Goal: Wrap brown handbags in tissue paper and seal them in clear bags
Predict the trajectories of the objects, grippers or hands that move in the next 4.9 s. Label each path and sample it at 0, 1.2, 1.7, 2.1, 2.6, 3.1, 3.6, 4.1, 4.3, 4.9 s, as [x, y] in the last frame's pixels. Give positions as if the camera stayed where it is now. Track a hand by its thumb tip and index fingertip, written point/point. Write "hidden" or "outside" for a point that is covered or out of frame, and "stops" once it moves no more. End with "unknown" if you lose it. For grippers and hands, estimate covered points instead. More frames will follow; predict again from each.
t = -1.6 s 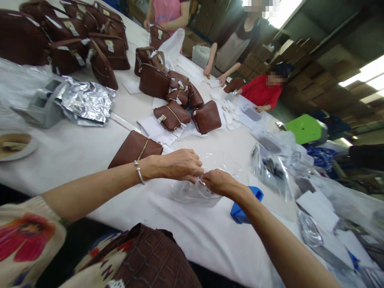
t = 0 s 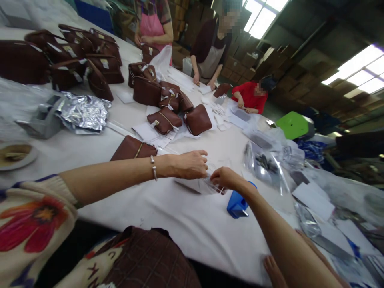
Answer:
tissue-wrapped handbag in clear plastic bag: [196, 183] [195, 183] [198, 177] [206, 175] [207, 182] [203, 180] [203, 180] [200, 180] [194, 186] [193, 190]
left hand: [201, 173]/[197, 177] [199, 171]/[194, 176] [187, 159]/[187, 161] [191, 150]/[185, 152] [182, 170]/[187, 140] [190, 159]/[189, 161] [185, 170]/[187, 168] [176, 180]/[180, 182] [167, 196]/[172, 200] [162, 198]/[172, 202]
right hand: [214, 182]/[211, 185] [211, 186]/[209, 186] [221, 176]/[222, 183] [244, 180]/[244, 184] [247, 191]/[246, 193] [224, 193]/[224, 181] [229, 185]/[222, 180] [218, 203]/[212, 196] [206, 216]/[199, 209] [202, 223]/[195, 217]

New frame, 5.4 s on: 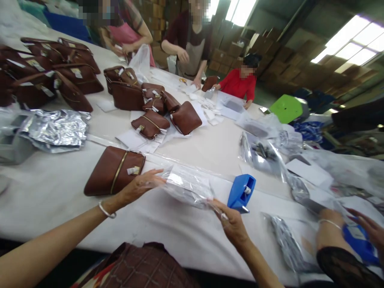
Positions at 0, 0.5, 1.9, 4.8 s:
tissue-wrapped handbag in clear plastic bag: [186, 187] [189, 188] [189, 204] hidden
left hand: [157, 185]/[164, 185] [164, 163]/[168, 165] [158, 187]/[164, 187] unknown
right hand: [215, 210]/[208, 202] [227, 191]/[221, 184] [236, 212]/[232, 203] unknown

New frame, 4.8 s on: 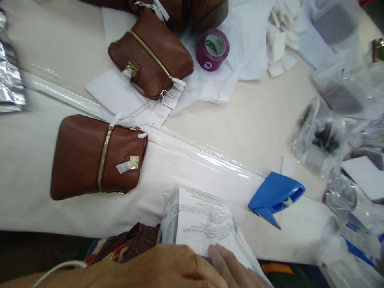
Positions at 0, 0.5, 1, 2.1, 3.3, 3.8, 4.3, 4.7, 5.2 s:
tissue-wrapped handbag in clear plastic bag: hidden outside outside [242, 269] [210, 188] [211, 191] [217, 190] [219, 197] [225, 215]

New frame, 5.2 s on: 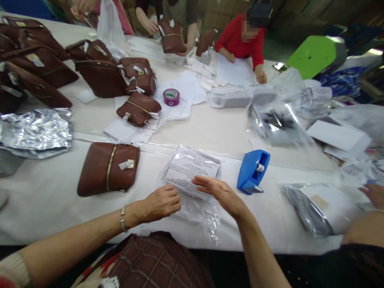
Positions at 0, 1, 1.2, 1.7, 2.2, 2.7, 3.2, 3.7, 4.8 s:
left hand: [181, 204]/[174, 209] [186, 178]/[185, 176] [186, 178]/[185, 176] [185, 170]/[185, 172] [185, 170]/[185, 172] [185, 171]/[185, 172] [184, 170]/[186, 171] [190, 169]/[192, 170] [188, 172]/[189, 169]
right hand: [208, 184]/[196, 181] [218, 194]/[214, 198] [217, 190]/[215, 196] [262, 199]/[260, 199] [259, 183]/[258, 185] [256, 195]/[256, 198] [221, 201]/[222, 204] [206, 179]/[207, 179] [242, 188]/[248, 185]

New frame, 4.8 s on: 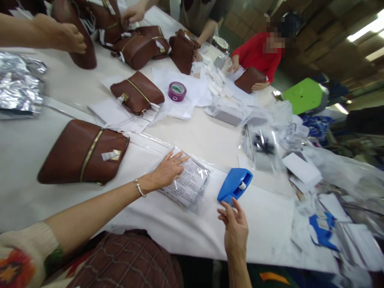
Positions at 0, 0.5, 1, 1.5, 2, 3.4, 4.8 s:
left hand: [179, 177]/[180, 174] [178, 176]/[179, 174] [178, 176]/[179, 175] [179, 176]/[181, 174] [180, 175]/[182, 173] [162, 163]/[161, 164] [162, 164]/[160, 165]
right hand: [227, 206]/[231, 201] [241, 197]/[247, 202] [233, 212]/[240, 217] [195, 204]/[197, 196] [194, 184]/[193, 180] [186, 161]/[194, 152] [223, 212]/[231, 215]

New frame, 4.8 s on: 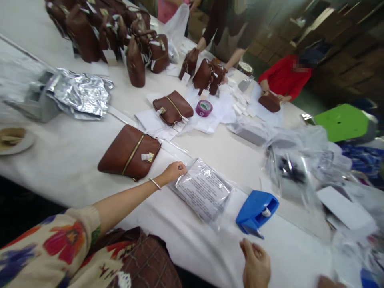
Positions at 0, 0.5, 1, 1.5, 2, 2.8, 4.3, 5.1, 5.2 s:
tissue-wrapped handbag in clear plastic bag: [202, 190] [199, 193] [199, 192] [198, 190] [221, 181] [207, 187] [209, 185] stops
left hand: [185, 172]/[183, 172] [183, 172]/[182, 173] [182, 172]/[182, 173] [183, 172]/[183, 168] [198, 167]/[202, 158] [187, 171]/[189, 167] [197, 182]/[199, 163] stops
right hand: [244, 235]/[252, 241] [192, 181]/[187, 178] [190, 178]/[190, 166] [215, 169]/[225, 162] [255, 187]/[246, 187] [235, 212]/[235, 207] [202, 199]/[212, 188] [202, 203]/[207, 188] [208, 200]/[214, 188]

